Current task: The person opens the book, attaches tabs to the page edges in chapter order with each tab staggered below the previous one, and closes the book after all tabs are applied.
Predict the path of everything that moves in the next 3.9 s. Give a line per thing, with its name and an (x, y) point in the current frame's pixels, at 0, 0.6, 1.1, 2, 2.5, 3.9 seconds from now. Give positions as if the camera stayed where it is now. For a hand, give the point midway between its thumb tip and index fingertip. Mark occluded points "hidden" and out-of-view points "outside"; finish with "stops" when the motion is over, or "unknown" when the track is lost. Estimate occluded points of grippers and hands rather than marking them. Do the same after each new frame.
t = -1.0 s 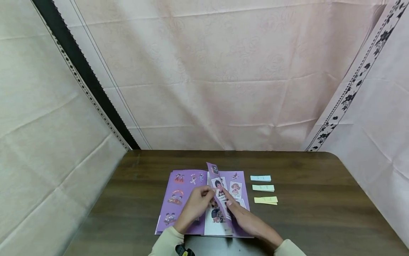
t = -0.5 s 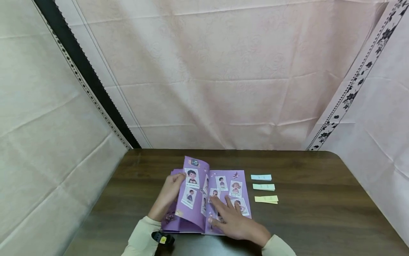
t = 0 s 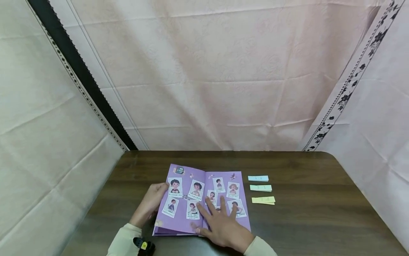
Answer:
left hand: (169, 189) (167, 196) (194, 204) (198, 202) (198, 204) (210, 203)
right hand: (194, 216) (196, 213) (199, 213) (219, 195) (229, 183) (236, 184)

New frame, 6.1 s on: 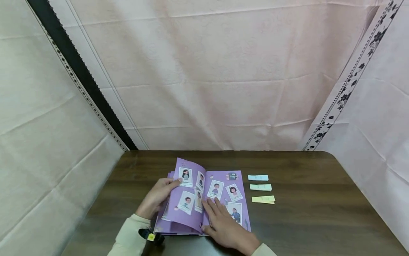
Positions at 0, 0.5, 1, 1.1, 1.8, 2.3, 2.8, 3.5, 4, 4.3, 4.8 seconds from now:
left hand: (182, 182) (170, 192) (191, 197) (194, 200) (200, 203) (200, 203) (201, 202) (201, 203) (202, 206) (206, 208) (205, 191)
right hand: (201, 213) (197, 219) (197, 219) (197, 219) (205, 211) (227, 183) (231, 181) (230, 175) (237, 182) (235, 187) (216, 189)

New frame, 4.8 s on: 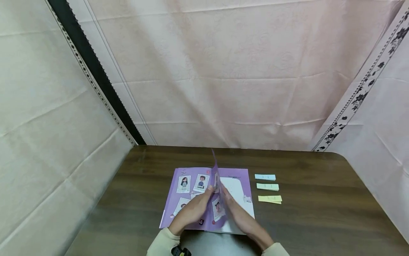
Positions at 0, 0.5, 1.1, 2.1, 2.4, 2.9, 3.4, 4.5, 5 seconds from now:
left hand: (211, 189) (197, 179) (178, 185) (190, 192) (199, 200) (203, 201) (203, 201) stops
right hand: (222, 188) (206, 196) (202, 206) (203, 210) (203, 210) (216, 205) (235, 180) (233, 181) (229, 177)

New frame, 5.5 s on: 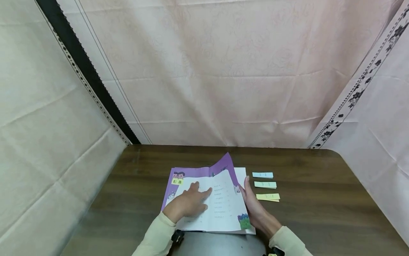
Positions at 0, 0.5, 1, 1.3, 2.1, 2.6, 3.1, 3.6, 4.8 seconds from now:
left hand: (208, 198) (217, 199) (215, 185) (216, 187) (179, 184) (171, 194) (181, 193) (202, 197) (203, 198)
right hand: (237, 179) (223, 187) (220, 187) (218, 187) (204, 201) (202, 206) (204, 204) (206, 204) (233, 177)

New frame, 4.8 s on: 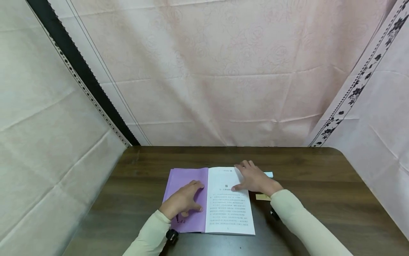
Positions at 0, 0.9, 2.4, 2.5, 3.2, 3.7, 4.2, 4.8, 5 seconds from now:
stack of blue sticky tabs: (268, 174) hidden (235, 193) (231, 198) (223, 209) (225, 211) (223, 211) (219, 210) (220, 209)
left hand: (202, 199) (202, 198) (205, 202) (206, 201) (212, 207) (210, 209) (209, 209) (217, 209) (219, 211)
right hand: (232, 177) (239, 173) (233, 193) (228, 198) (221, 211) (226, 211) (224, 211) (220, 210) (221, 209)

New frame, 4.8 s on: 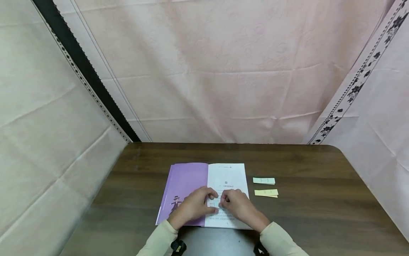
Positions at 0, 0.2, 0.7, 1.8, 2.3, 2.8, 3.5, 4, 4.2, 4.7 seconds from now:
stack of blue sticky tabs: (219, 205) (219, 205) (227, 206) (226, 207) (226, 206) (226, 206) (226, 206) (225, 205) (226, 204) (236, 197)
single blue sticky tab: hidden hidden (237, 199) (255, 184) stops
right hand: (220, 205) (220, 204) (230, 201) (248, 184) (248, 183) (245, 182) (247, 178) (226, 207) (224, 206) (236, 198)

